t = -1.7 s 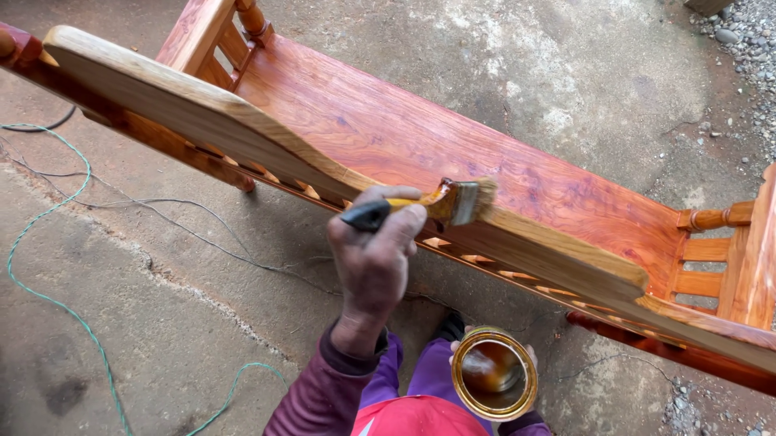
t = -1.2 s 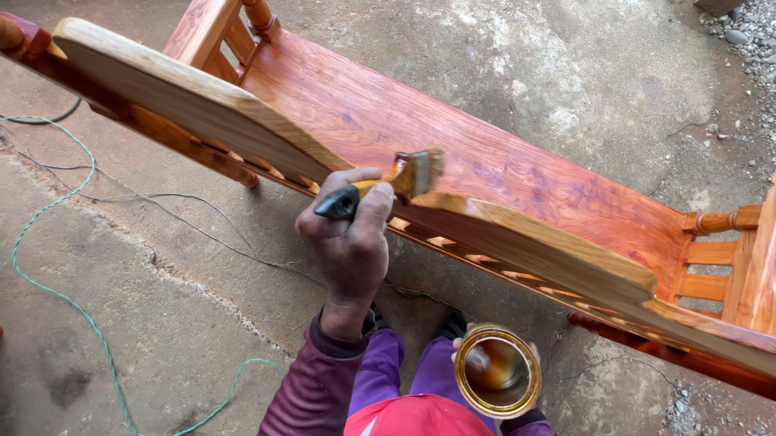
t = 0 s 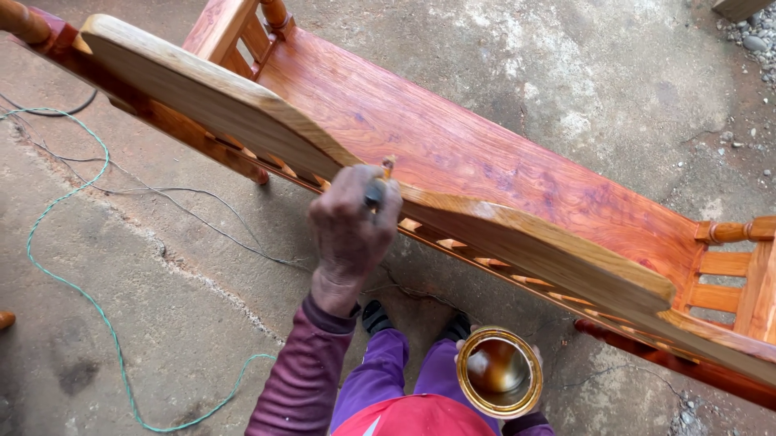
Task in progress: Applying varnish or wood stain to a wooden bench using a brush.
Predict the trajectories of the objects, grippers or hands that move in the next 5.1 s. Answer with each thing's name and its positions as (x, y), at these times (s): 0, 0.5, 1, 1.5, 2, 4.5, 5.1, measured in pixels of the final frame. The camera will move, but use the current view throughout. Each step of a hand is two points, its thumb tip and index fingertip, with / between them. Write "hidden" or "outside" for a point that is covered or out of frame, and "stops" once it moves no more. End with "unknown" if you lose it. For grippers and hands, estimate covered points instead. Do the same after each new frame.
paintbrush with orange and black handle: (382, 179) (401, 186) (400, 243) (240, 207) (344, 230) (317, 179) (355, 294)
open can of varnish: (498, 372) (500, 369) (503, 367) (493, 356) (502, 353) hidden (538, 367)
left hand: (400, 183)/(390, 188) (405, 189)/(397, 182) (387, 241)/(380, 231) (270, 227)/(252, 214) (370, 255)/(349, 229) (340, 197)/(316, 182) (380, 310)/(369, 292)

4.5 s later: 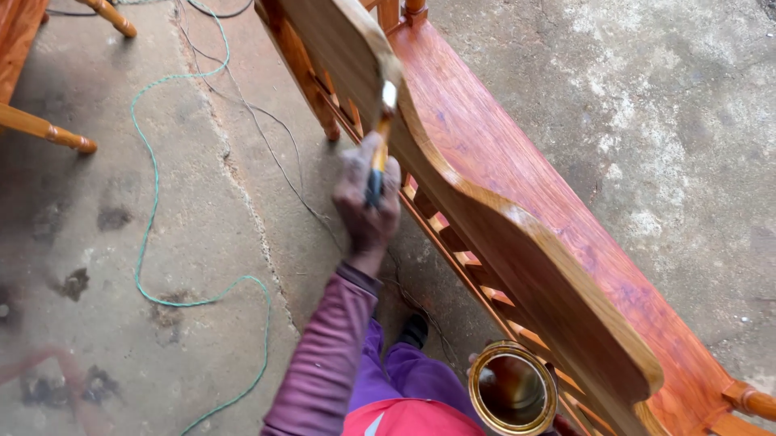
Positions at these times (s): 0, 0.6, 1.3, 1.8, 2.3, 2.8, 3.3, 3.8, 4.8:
paintbrush with orange and black handle: (382, 136) (363, 261) (349, 383) (244, 431) outside outside outside outside outside
open can of varnish: hidden (498, 428) outside outside outside outside outside outside outside
left hand: (393, 160)/(379, 139) (377, 286)/(376, 266) (339, 388)/(348, 375) (248, 422)/(242, 430) outside outside outside outside outside

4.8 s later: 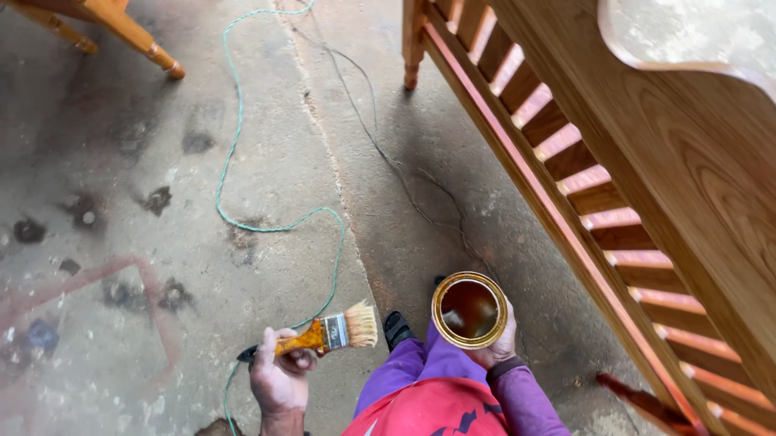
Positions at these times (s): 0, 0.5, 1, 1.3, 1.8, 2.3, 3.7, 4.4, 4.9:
paintbrush with orange and black handle: (310, 338) (312, 348) (275, 401) outside (178, 432) (195, 405) (384, 377) outside outside
open can of varnish: (469, 310) (438, 287) (368, 280) (323, 305) (287, 317) (282, 330) (436, 417) outside outside
left hand: (267, 330)/(291, 331) (267, 368)/(288, 359) (236, 434)/(255, 419) outside outside (175, 425)/(193, 413) (374, 360)/(370, 357) outside outside
right hand: (507, 295)/(472, 286) (451, 264)/(419, 273) (371, 258)/(352, 273) (322, 286)/(316, 289) (288, 281)/(270, 307) (283, 284)/(268, 306) (493, 423)/(469, 396) outside outside

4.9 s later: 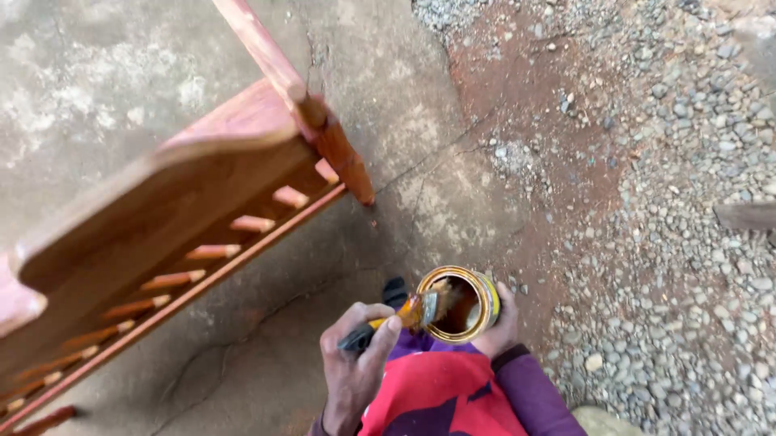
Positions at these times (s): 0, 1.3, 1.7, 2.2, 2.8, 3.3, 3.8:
paintbrush with orange and black handle: (403, 316) outside outside outside outside (223, 36) (242, 66)
open can of varnish: (458, 304) (404, 16) outside outside (251, 1) outside outside
left hand: (393, 324)/(392, 322) outside outside outside outside (223, 32)/(227, 42) (241, 61)/(246, 69)
right hand: (489, 297)/(465, 285) outside/(394, 7) outside outside/(250, 2) outside/(235, 15) outside outside

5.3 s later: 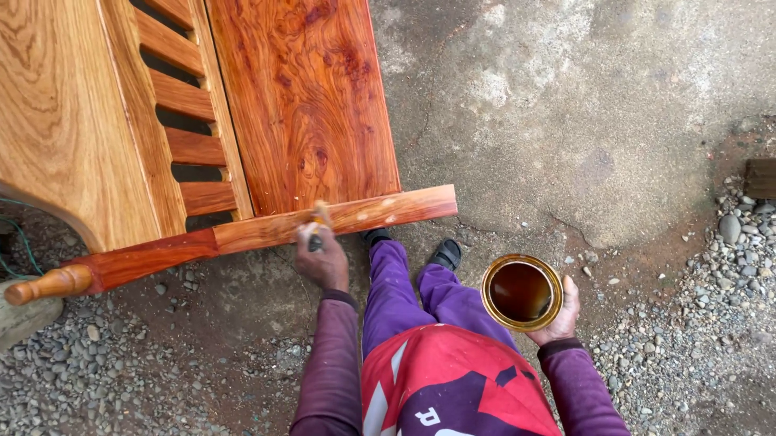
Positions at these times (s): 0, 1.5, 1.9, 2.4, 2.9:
paintbrush with orange and black handle: (318, 225) (469, 287) (464, 285) (466, 289) (458, 296)
open can of varnish: (521, 292) (487, 292) (486, 288) (488, 285) (490, 282)
left hand: (320, 228)/(316, 226) (475, 291)/(467, 282) (471, 292)/(464, 283) (474, 295)/(468, 284) (463, 303)/(460, 294)
right hand: (570, 278)/(532, 267) (537, 274)/(506, 263) (537, 271)/(505, 259) stops

